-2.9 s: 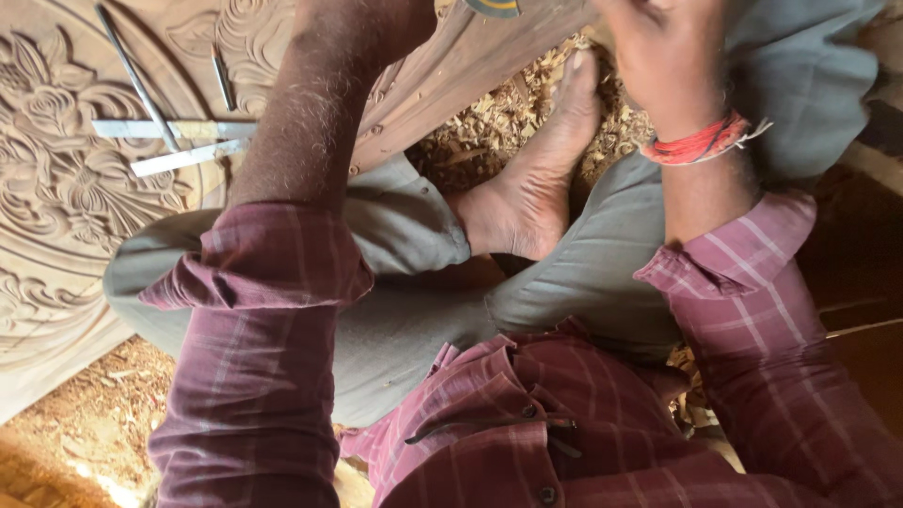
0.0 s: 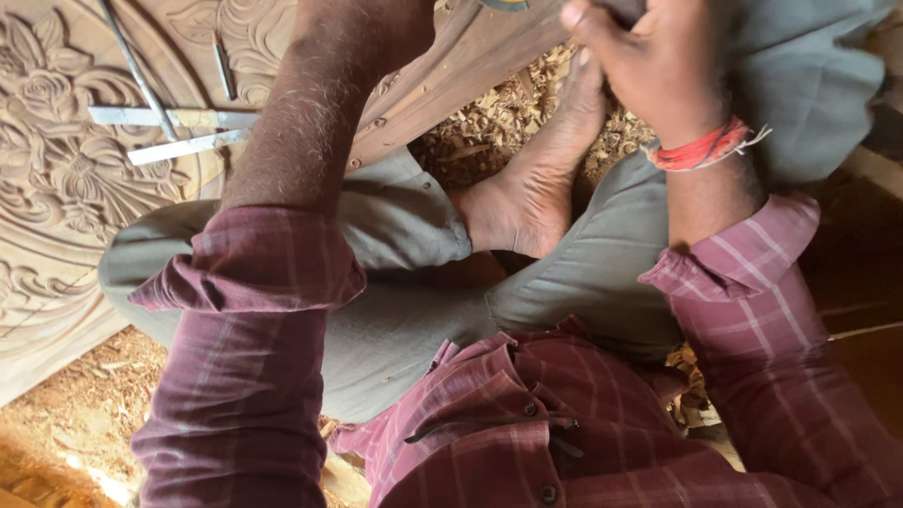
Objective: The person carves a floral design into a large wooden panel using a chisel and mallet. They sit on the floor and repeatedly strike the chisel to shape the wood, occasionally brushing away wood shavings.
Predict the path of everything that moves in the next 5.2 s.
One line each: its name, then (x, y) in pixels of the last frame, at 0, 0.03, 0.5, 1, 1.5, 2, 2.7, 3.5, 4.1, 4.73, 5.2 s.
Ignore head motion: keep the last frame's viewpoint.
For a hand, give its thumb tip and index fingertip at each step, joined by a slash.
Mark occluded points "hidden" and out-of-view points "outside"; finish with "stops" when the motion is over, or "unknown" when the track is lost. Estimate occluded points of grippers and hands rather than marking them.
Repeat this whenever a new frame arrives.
thin dark steel carving chisel: hidden hidden (427, 26) (277, 56) (281, 43) (272, 21) (285, 73) stops
long dark wooden mallet bar: (625, 8) (631, 11) outside outside outside outside stops
green and yellow abrasive disc piece: (505, 4) (505, 4) (505, 4) (505, 4) (505, 4) (463, 19) (435, 16) (426, 15) outside outside (418, 32)
right hand: (580, 14)/(600, 12) (581, 11)/(595, 8) outside outside outside outside outside outside outside outside (466, 1)/(481, 9)

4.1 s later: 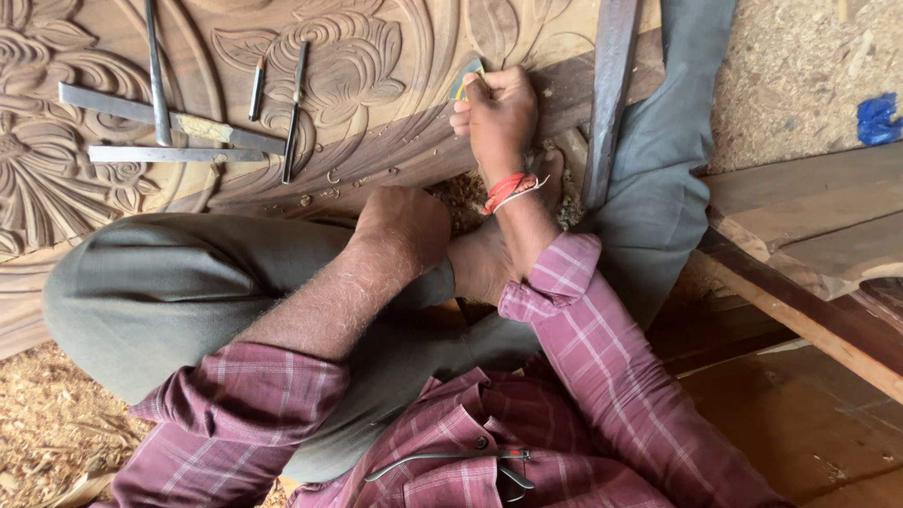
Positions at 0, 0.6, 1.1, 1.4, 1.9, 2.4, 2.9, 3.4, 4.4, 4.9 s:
green and yellow abrasive disc piece: (467, 80) (475, 80) (446, 111) (469, 94) (455, 87) (453, 89) (467, 86) (467, 79) (492, 77) (464, 112)
right hand: (467, 69)/(477, 78) (470, 67)/(478, 76) (440, 101)/(450, 109) (462, 86)/(470, 93) (456, 74)/(462, 78) (455, 62)/(459, 64) (462, 57)/(464, 60) (465, 55)/(465, 56) (489, 58)/(494, 66) (464, 89)/(465, 94)

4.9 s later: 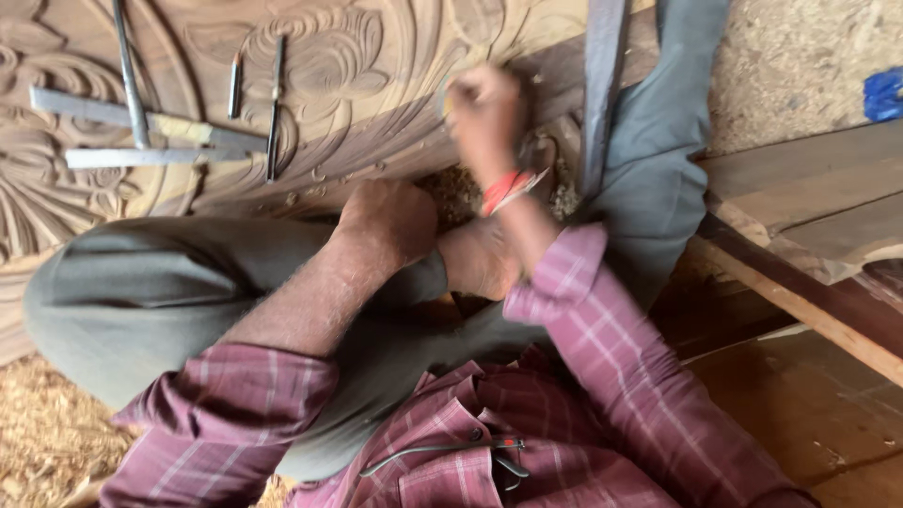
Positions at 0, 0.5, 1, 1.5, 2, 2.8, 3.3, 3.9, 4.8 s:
green and yellow abrasive disc piece: (451, 102) (410, 146) (393, 162) (441, 161) (390, 166) (370, 93) (363, 91) (384, 63) (373, 84)
left hand: (419, 225)/(409, 232) (415, 232)/(407, 237) (407, 237)/(400, 241) (432, 166)/(432, 153) (384, 182)/(394, 172) (370, 93)/(354, 84) (362, 80)/(343, 82) (370, 65)/(349, 72) (376, 85)/(355, 84)
right hand: (454, 76)/(455, 82) (414, 125)/(415, 127) (400, 142)/(403, 140) (449, 155)/(433, 157) (406, 153)/(390, 150) (453, 115)/(455, 106) (443, 128)/(442, 115) (435, 129)/(439, 117) (433, 130)/(440, 115)

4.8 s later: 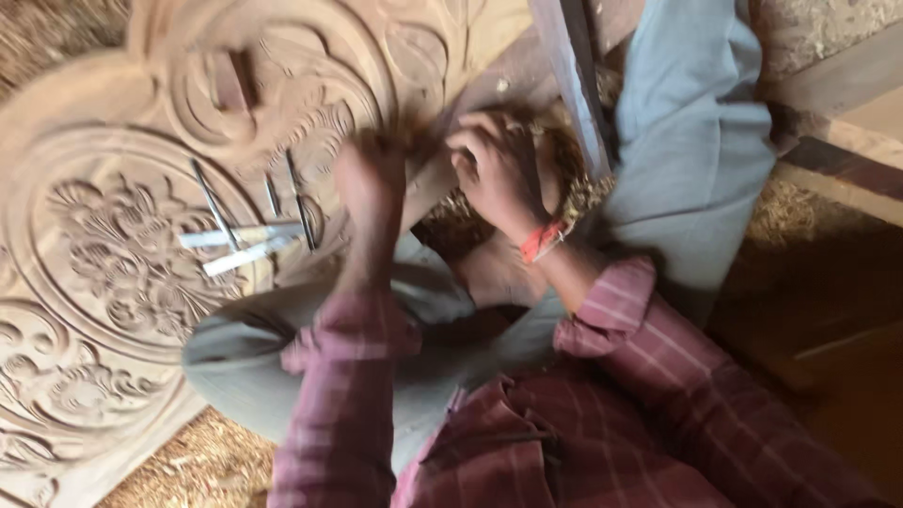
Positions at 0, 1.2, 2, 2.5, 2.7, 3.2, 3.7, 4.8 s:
green and yellow abrasive disc piece: (401, 137) (409, 107) (328, 203) (380, 157) (388, 158) (392, 152) (388, 151) (428, 176)
left hand: (404, 137)/(387, 143) (402, 119)/(388, 120) (327, 193)/(317, 190) (397, 152)/(381, 152) (399, 149)/(387, 152) (396, 142)/(384, 153) (389, 143)/(382, 154) (433, 176)/(444, 178)
right hand: (457, 157)/(456, 143) (458, 155)/(456, 142) (419, 192)/(416, 175) (466, 134)/(462, 117) (462, 142)/(459, 125) (457, 144)/(455, 126) (455, 143)/(453, 127) (439, 187)/(440, 169)

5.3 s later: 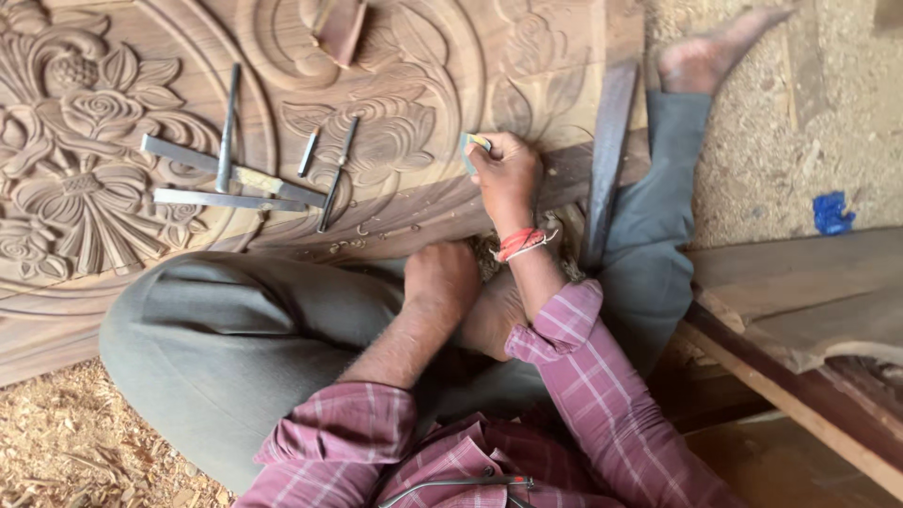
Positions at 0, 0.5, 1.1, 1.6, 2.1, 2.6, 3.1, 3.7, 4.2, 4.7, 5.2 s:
green and yellow abrasive disc piece: (474, 151) (463, 174) (466, 158) (469, 130) (517, 44) stops
folded reddish-brown sandpaper: (339, 28) (339, 28) (339, 28) (339, 28) (339, 28) (432, 48) (489, 199) (508, 169) (494, 141) (486, 143) (485, 117)
left hand: (463, 261)/(460, 265) (448, 243)/(435, 224) (438, 250)/(420, 193) (439, 245)/(417, 188) (448, 249)/(424, 193) (459, 232)/(441, 182) (483, 207)/(485, 198) (402, 248)/(392, 240) (405, 228)/(403, 231) (429, 234)/(430, 185) (436, 236)/(430, 182)
right hand: (465, 147)/(469, 142) (469, 150)/(481, 154) (466, 142)/(480, 146) (472, 115)/(482, 117) (507, 60)/(523, 19) (437, 83)/(440, 78) (495, 203)/(501, 186) (497, 156)/(499, 168) (480, 144)/(486, 162) (477, 143)/(486, 158) (472, 115)/(491, 134)

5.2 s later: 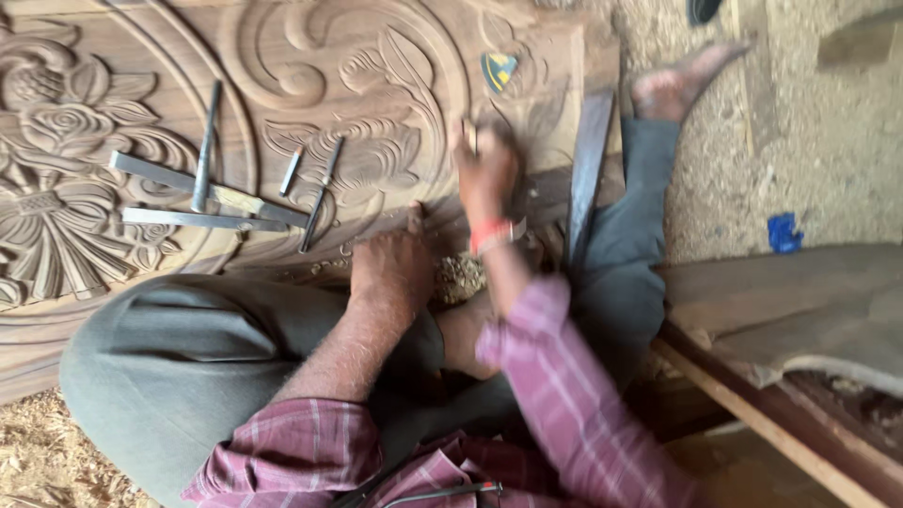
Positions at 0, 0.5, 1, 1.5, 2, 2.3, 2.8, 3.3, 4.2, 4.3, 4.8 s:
folded reddish-brown sandpaper: (467, 137) (462, 145) (462, 135) (464, 107) (457, 71) (468, 117) (470, 121) (479, 123) (472, 210) (470, 215) (479, 158)
left hand: (416, 253)/(410, 199) (412, 257)/(406, 202) (413, 263)/(403, 206) (408, 258)/(403, 205) (410, 261)/(403, 206) (412, 263)/(406, 208) (419, 267)/(411, 214) (419, 262)/(412, 210) (383, 237)/(389, 193) (385, 226)/(385, 189) (382, 234)/(383, 192)
right hand: (453, 133)/(471, 151) (454, 135)/(469, 152) (451, 122)/(471, 143) (450, 103)/(472, 115) (448, 75)/(472, 82) (456, 108)/(479, 126) (457, 113)/(484, 129) (465, 114)/(493, 135) (466, 207)/(472, 212) (465, 212)/(472, 216) (472, 159)/(481, 159)

